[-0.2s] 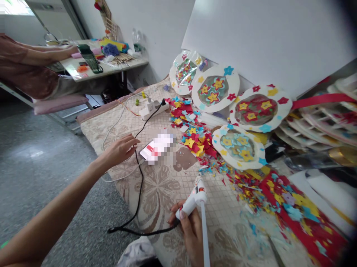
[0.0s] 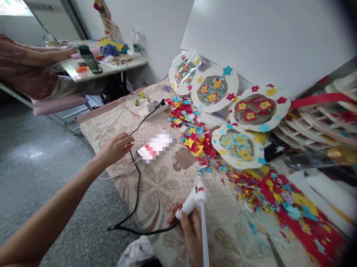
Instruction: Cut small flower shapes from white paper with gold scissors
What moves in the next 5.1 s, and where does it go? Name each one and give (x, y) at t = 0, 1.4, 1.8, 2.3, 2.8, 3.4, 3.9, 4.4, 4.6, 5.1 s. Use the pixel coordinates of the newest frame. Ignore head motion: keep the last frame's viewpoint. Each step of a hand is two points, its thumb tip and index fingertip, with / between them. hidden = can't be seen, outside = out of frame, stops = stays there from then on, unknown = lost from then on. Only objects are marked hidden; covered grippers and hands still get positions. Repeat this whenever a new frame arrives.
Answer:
white hot glue gun: (194, 200) (192, 199) (191, 199) (189, 198) (173, 182) (167, 168) (178, 168) (179, 169) (177, 175) (178, 174)
smartphone: (154, 148) (159, 141) (159, 141) (162, 140) (158, 143) stops
left hand: (133, 145)/(136, 144) (157, 156)/(151, 133) (158, 154)/(153, 133) (162, 151)/(159, 133) (164, 206)/(170, 191) (167, 174)/(164, 175) (179, 177)/(178, 175) (177, 183)/(174, 172) (170, 191)/(170, 180) (217, 239)/(217, 231)
right hand: (182, 212)/(176, 208) (182, 212)/(176, 209) (182, 211)/(176, 208) (180, 212)/(175, 207) (164, 192)/(166, 188) (164, 190)/(165, 180) (184, 218)/(178, 213) (184, 220)/(179, 216) (184, 221)/(183, 222) (244, 236)/(213, 231)

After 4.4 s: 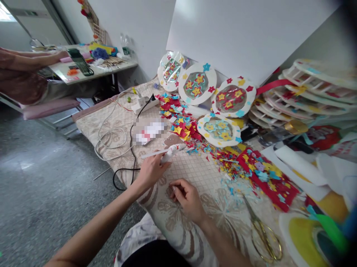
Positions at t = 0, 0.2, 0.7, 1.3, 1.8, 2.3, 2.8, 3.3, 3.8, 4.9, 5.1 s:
left hand: (168, 162)/(166, 154) (161, 167)/(161, 158) (200, 196)/(200, 191) (241, 204)/(232, 197) (238, 196)/(230, 195) (240, 203)/(229, 199) (239, 203)/(228, 198) (240, 205)/(229, 199) (241, 204)/(229, 200) (235, 197)/(233, 197) (237, 209)/(233, 210)
right hand: (174, 187)/(170, 187) (174, 188)/(173, 190) (219, 190)/(197, 193) (244, 207)/(236, 203) (229, 215)/(227, 216) (226, 219)/(224, 229) (226, 221)/(224, 229) (226, 221)/(224, 230) (227, 221)/(223, 229) (229, 226)/(224, 228) (245, 225)/(239, 225)

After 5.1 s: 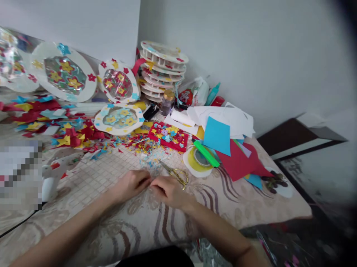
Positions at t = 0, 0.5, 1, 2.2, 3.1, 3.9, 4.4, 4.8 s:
white paper with round cutout: (184, 114) (184, 114) (184, 114) (184, 114) (184, 108) (143, 159) (134, 205) (135, 204)
small curled white paper: (182, 118) (182, 118) (182, 118) (182, 118) (182, 118) (182, 118) (178, 127) (183, 111)
left hand: (152, 178)/(152, 181) (149, 177)/(154, 175) (151, 179)/(155, 178) (151, 178)/(155, 178) (150, 177)/(153, 178) (116, 151)/(142, 150) (127, 149)/(142, 152) (133, 156)/(141, 155)
right hand: (153, 188)/(152, 191) (224, 168)/(221, 167) (224, 155)/(220, 148) (215, 134)/(212, 134) (195, 121)/(193, 119) (189, 158)/(179, 147) (184, 131)/(180, 126) (191, 112)/(190, 108)

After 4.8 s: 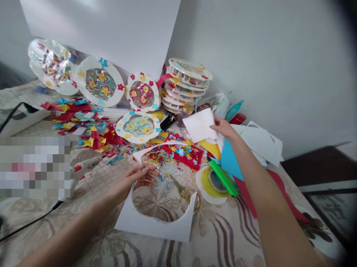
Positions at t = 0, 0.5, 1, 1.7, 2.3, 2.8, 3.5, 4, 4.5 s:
white paper with round cutout: (142, 224) (145, 220) (142, 223) (140, 234) (140, 234) (143, 230) (144, 215) (150, 182) (152, 175)
left hand: (147, 170)/(155, 169) (146, 167)/(153, 168) (144, 164)/(149, 166) (93, 226)/(106, 213) (114, 207)/(118, 195) (140, 180)/(140, 168) (134, 177)/(133, 165) (147, 181)/(147, 180) (149, 158)/(152, 154)

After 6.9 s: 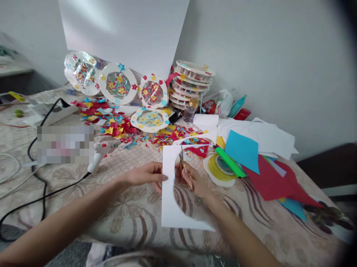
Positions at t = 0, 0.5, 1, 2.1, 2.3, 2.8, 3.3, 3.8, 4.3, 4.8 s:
white hot glue gun: (98, 156) (98, 156) (98, 156) (98, 156) (98, 156) (98, 156) (96, 156) (82, 151) (79, 155) (79, 155)
white paper with round cutout: (168, 200) (171, 206) (170, 206) (153, 147) (159, 156) (171, 155) (167, 160) (166, 160) (166, 158) (169, 144)
gold scissors: (183, 165) (184, 169) (183, 170) (186, 165) (200, 162) (203, 160) (202, 162) (202, 162) (201, 161) (205, 160)
left hand: (169, 181)/(174, 182) (172, 189)/(177, 189) (170, 190)/(174, 191) (146, 138)/(147, 135) (155, 145)/(155, 145) (162, 159)/(163, 160) (99, 164)/(93, 158) (86, 157)/(81, 159) (102, 180)/(99, 175) (174, 152)/(168, 158)
right hand: (181, 169)/(176, 171) (182, 169)/(179, 177) (179, 168)/(182, 180) (182, 170)/(177, 169) (191, 162)/(189, 165) (194, 159)/(194, 163) (191, 160)/(192, 164) (190, 160)/(193, 166) (192, 160)/(193, 165) (198, 157)/(194, 163)

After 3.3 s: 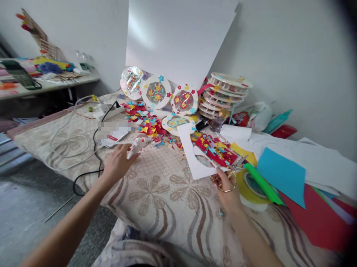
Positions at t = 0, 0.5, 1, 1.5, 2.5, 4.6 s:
white hot glue gun: (134, 148) (126, 141) (127, 144) stops
white paper with round cutout: (192, 163) (191, 163) (192, 162) (196, 148) (193, 148) (186, 142)
gold scissors: (229, 174) (228, 173) (228, 172) (233, 172) (219, 171) (204, 174)
left hand: (137, 154)/(133, 148) (128, 147)/(124, 148) (139, 167)/(137, 163) (200, 157)/(193, 162) (194, 157)/(190, 158) (192, 150)/(191, 150)
right hand: (218, 168)/(218, 173) (216, 168)/(218, 175) (218, 168)/(218, 174) (226, 166)/(220, 173) (209, 170)/(207, 177) (203, 178)/(197, 180)

